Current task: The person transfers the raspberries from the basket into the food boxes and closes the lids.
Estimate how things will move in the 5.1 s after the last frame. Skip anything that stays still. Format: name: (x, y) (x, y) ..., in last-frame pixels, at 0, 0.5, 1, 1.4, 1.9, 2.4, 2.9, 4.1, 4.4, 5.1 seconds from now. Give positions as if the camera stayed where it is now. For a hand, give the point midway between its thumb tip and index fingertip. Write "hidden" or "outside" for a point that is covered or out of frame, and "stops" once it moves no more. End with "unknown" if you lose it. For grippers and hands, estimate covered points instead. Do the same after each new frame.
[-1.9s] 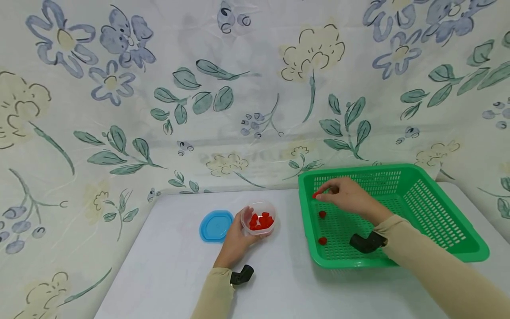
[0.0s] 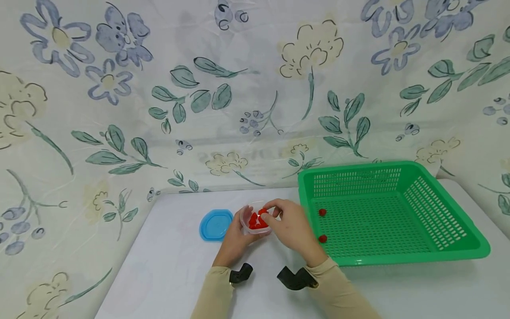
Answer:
right hand: (252, 212) (246, 216) (251, 214) (251, 215) (248, 215) (245, 212) (252, 213) (294, 195) (302, 190) (309, 189)

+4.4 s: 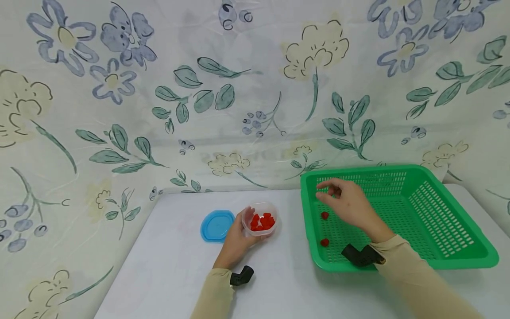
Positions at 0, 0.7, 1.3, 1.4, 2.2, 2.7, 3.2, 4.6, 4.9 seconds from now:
red raspberry: (324, 215) (324, 215) (324, 215) (324, 215) (324, 215) (322, 209) (325, 203) (302, 207) (292, 212)
right hand: (303, 191) (312, 191) (309, 206) (309, 208) (309, 215) (307, 209) (308, 202) (287, 208) (277, 212)

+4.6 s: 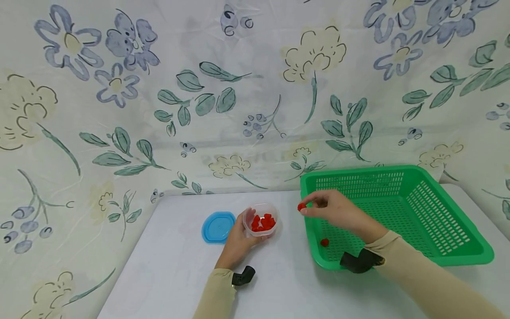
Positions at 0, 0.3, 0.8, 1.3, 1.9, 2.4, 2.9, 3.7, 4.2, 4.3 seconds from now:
red raspberry: (302, 206) (292, 212) (275, 215) (261, 211) (258, 214) (260, 218) hidden hidden hidden hidden
right hand: (287, 208) (277, 213) (261, 216) (249, 212) (248, 211) (248, 213) (251, 206) (275, 201) (295, 203) (298, 205)

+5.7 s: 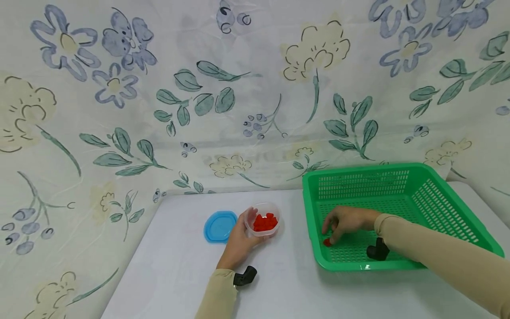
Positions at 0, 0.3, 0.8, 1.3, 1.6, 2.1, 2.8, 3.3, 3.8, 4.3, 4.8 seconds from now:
red raspberry: (328, 242) (327, 242) (324, 244) (323, 233) (318, 221) (313, 204) (292, 199) (275, 198) (265, 202) (259, 210) (258, 216)
right hand: (312, 237) (312, 240) (311, 243) (309, 231) (306, 221) (299, 205) (280, 200) (262, 198) (252, 202) (247, 210) (247, 214)

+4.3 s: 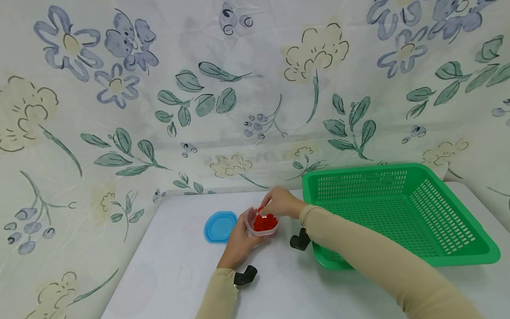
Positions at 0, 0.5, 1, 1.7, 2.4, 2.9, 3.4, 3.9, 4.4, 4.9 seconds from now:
right hand: (249, 210) (248, 215) (249, 206) (281, 183) (342, 180) (336, 195) (320, 215) (283, 234) (244, 245) (218, 248)

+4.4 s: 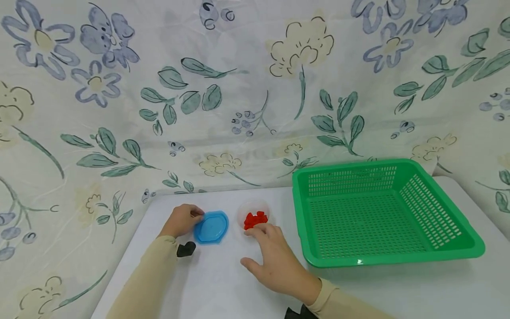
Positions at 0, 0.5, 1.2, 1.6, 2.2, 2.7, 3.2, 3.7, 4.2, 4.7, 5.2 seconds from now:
blue plastic lid: (211, 227) (211, 227) (211, 227) (207, 224) (206, 217) (213, 211) (219, 210) (223, 207) (235, 204) (247, 205) (253, 210)
left hand: (191, 216) (191, 216) (188, 217) (185, 212) (183, 202) (191, 194) (197, 191) (201, 189) (210, 188) (222, 191) (228, 197)
right hand: (232, 245) (207, 247) (203, 240) (201, 238) (203, 230) (212, 227) (216, 226) (224, 221) (235, 215) (244, 214) (252, 217)

